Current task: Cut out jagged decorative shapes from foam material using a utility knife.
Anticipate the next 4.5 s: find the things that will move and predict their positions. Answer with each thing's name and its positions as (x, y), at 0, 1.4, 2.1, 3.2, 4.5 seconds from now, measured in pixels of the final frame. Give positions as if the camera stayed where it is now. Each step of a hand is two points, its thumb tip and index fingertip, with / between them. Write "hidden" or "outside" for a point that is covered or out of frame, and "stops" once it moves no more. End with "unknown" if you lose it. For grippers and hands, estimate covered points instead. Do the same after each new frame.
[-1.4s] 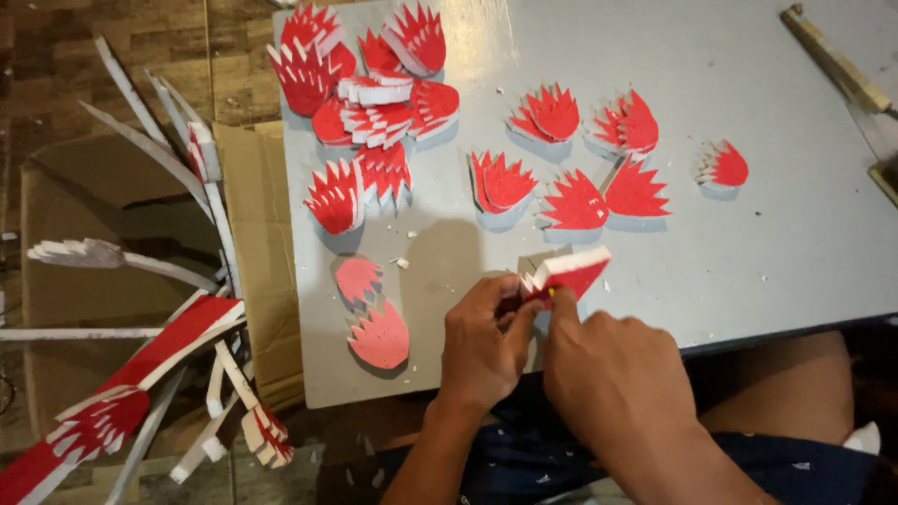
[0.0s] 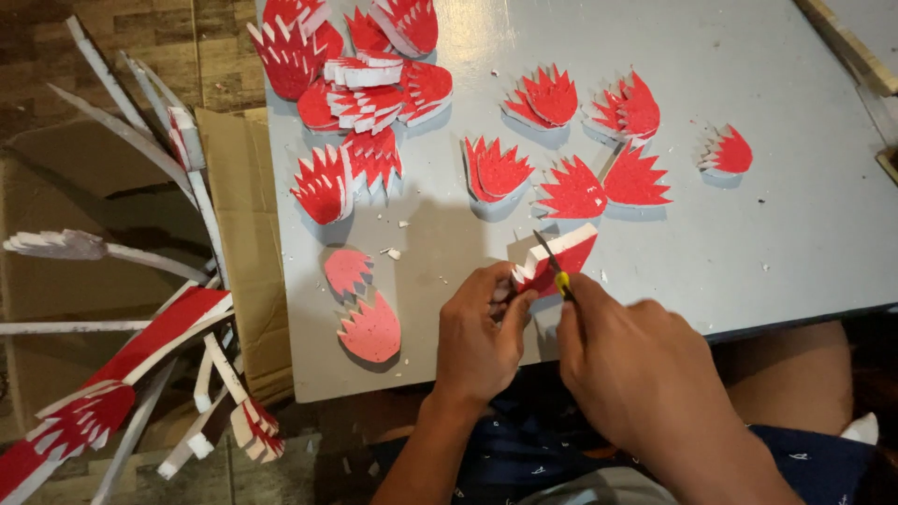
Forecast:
yellow utility knife: (563, 281) (549, 289) (546, 248) (610, 301) (570, 324)
red and white foam piece with jagged edge: (556, 261) (555, 260) (548, 290) (559, 280) (559, 280)
left hand: (528, 293)/(519, 272) (529, 293)/(526, 291) (533, 305)/(526, 281) (536, 305)/(526, 274) (534, 300)/(524, 290)
right hand: (572, 319)/(577, 301) (558, 322)/(560, 301) (561, 290)/(539, 239) (609, 325)/(587, 285) (574, 375)/(580, 312)

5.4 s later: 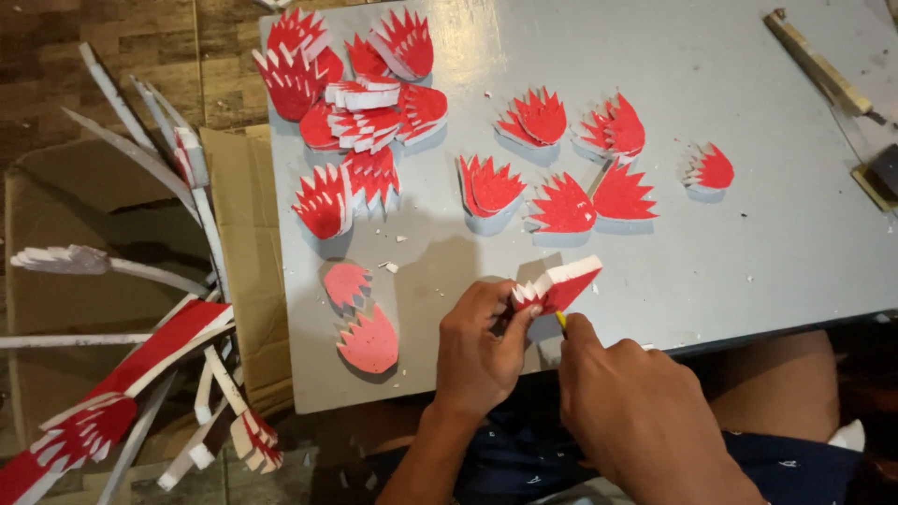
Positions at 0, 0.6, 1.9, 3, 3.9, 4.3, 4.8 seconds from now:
yellow utility knife: (561, 318) (641, 343) (575, 298) (576, 305) (563, 308) (569, 319) (583, 253)
right hand: (575, 357)/(588, 352) (647, 390)/(647, 337) (582, 331)/(584, 313) (587, 335)/(592, 339) (571, 323)/(578, 352) (580, 340)/(591, 367) (576, 295)/(554, 253)

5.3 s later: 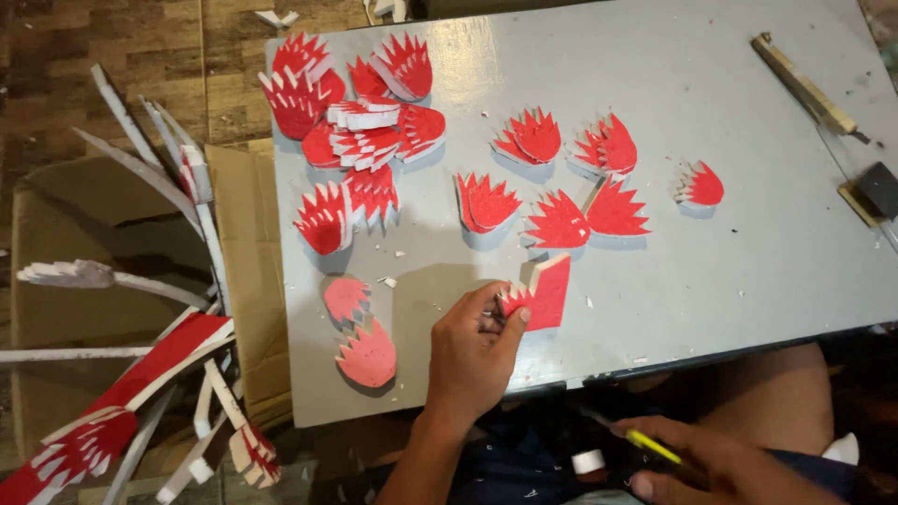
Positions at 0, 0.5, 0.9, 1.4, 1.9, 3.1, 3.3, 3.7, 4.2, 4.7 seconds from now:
yellow utility knife: (645, 443) (585, 321) (563, 326) (565, 328) (557, 322) (600, 361) (645, 334) (634, 316) (610, 317) (636, 293)
red and white foam piece with jagged edge: (539, 295) (541, 294) (539, 290) (541, 288) (541, 290) (541, 289) (543, 292) (545, 290) (545, 290) (552, 308)
left hand: (522, 312)/(512, 290) (527, 312)/(516, 292) (524, 308)/(512, 288) (528, 310)/(511, 286) (524, 312)/(514, 300) (527, 312)/(515, 299) (529, 312)/(518, 296) (532, 309)/(521, 289) (533, 309)/(519, 287) (534, 320)/(527, 305)
right hand: (643, 472)/(608, 426) (591, 354)/(585, 301) (569, 364)/(568, 308) (574, 373)/(573, 316) (578, 366)/(578, 334) (613, 401)/(615, 356) (655, 368)/(647, 331) (634, 339)/(616, 321) (614, 339)/(598, 308) (640, 313)/(624, 289)

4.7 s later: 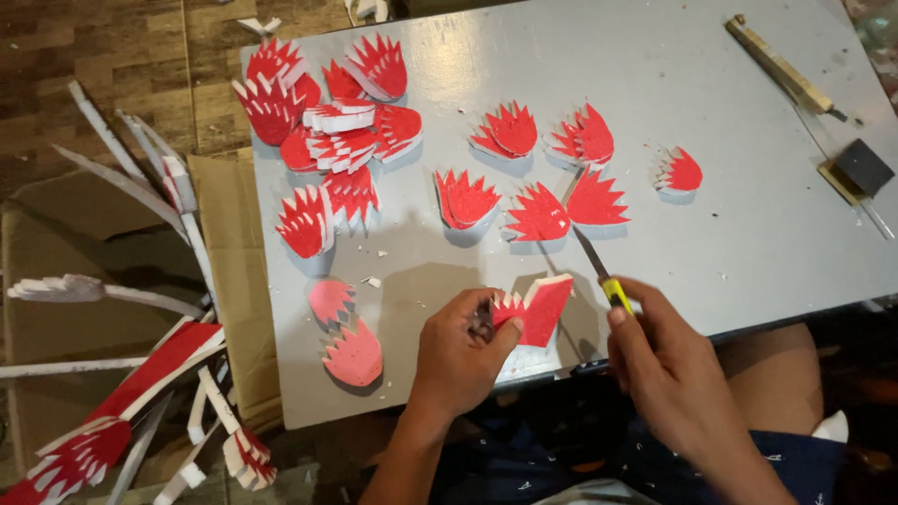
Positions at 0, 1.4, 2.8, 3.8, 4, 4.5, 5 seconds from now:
yellow utility knife: (613, 292) (563, 337) (541, 321) (540, 357) (561, 381) (599, 333) (624, 351)
red and white foam piece with jagged edge: (532, 310) (519, 310) (520, 306) (524, 315) (516, 312) (515, 324) (521, 309)
left hand: (514, 323)/(507, 308) (501, 316)/(487, 279) (506, 310)/(504, 305) (514, 314)/(507, 305) (514, 313)/(508, 306) (514, 330)/(499, 283) (512, 321)/(494, 281)
right hand: (616, 312)/(602, 288) (577, 374)/(566, 321) (563, 377)/(553, 319) (556, 394)/(557, 362) (572, 415)/(571, 382) (611, 363)/(583, 336) (627, 365)/(606, 337)

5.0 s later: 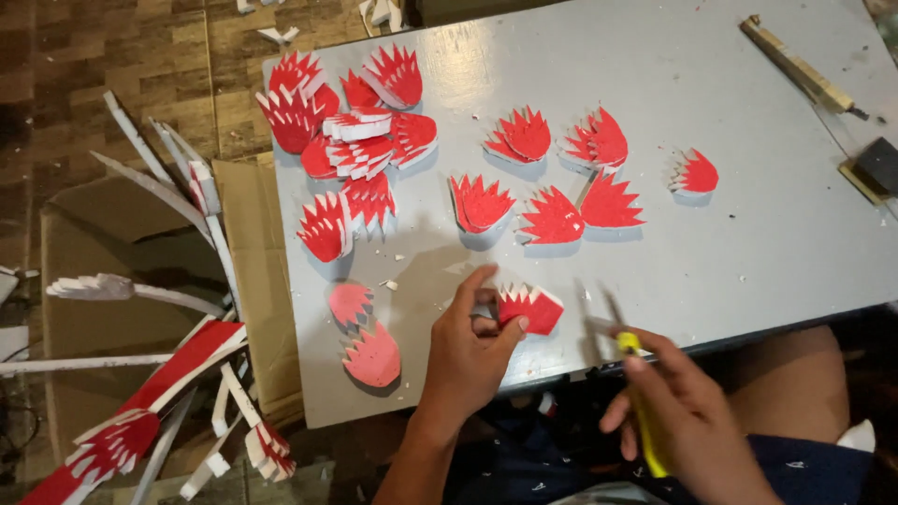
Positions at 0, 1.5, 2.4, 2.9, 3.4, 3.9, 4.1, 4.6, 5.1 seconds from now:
yellow utility knife: (631, 351) (566, 338) (548, 323) (553, 339) (653, 389) (650, 357) (650, 363) (574, 339) (575, 345)
left hand: (520, 321)/(502, 281) (523, 322)/(512, 301) (522, 324)/(510, 302) (522, 323)/(509, 302) (526, 323)/(513, 304) (534, 325)/(517, 303) (531, 325)/(517, 304) (528, 330)/(515, 309) (528, 331)/(518, 312)
right hand: (634, 364)/(613, 337) (567, 354)/(537, 331) (551, 338)/(525, 326) (554, 354)/(537, 337) (650, 413)/(621, 379) (661, 365)/(633, 389) (655, 385)/(623, 364) (582, 370)/(570, 328) (584, 373)/(562, 333)

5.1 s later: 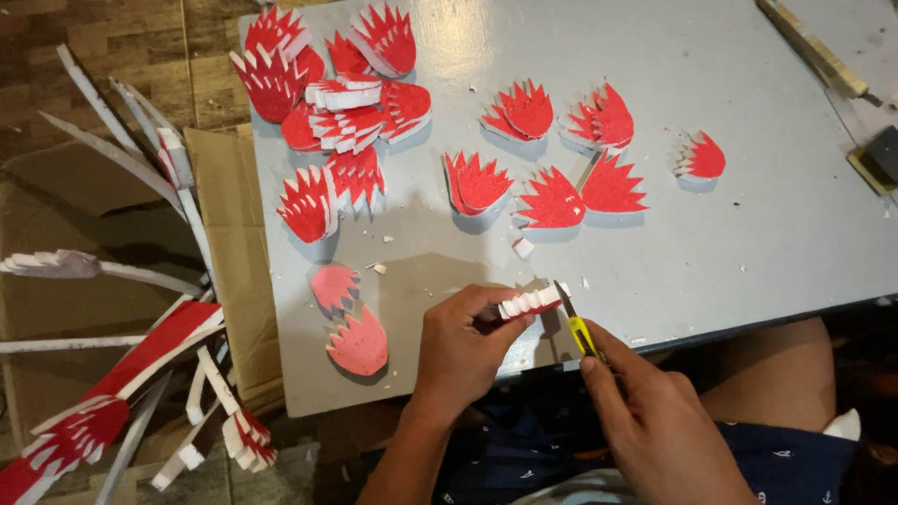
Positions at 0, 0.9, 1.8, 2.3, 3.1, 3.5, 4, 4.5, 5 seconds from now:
yellow utility knife: (579, 334) (569, 325) (561, 325) (558, 336) (582, 307) (590, 299) (652, 352) (572, 332) (565, 326)
red and white foam piece with jagged edge: (532, 302) (531, 301) (531, 301) (532, 303) (536, 311) (539, 325) (544, 321) (532, 304) (533, 303)
left hand: (530, 319)/(521, 299) (529, 319)/(518, 301) (528, 318)/(517, 300) (533, 320)/(519, 302) (532, 328)/(523, 306) (539, 339)/(534, 317) (538, 333)/(530, 310) (531, 317)/(519, 295) (534, 315)/(519, 298)
right hand: (588, 363)/(566, 321) (576, 365)/(562, 333) (569, 355)/(545, 334) (572, 365)/(557, 333) (589, 347)/(570, 290) (568, 322)/(557, 319) (660, 378)/(621, 350) (572, 358)/(570, 327) (565, 359)/(569, 328)

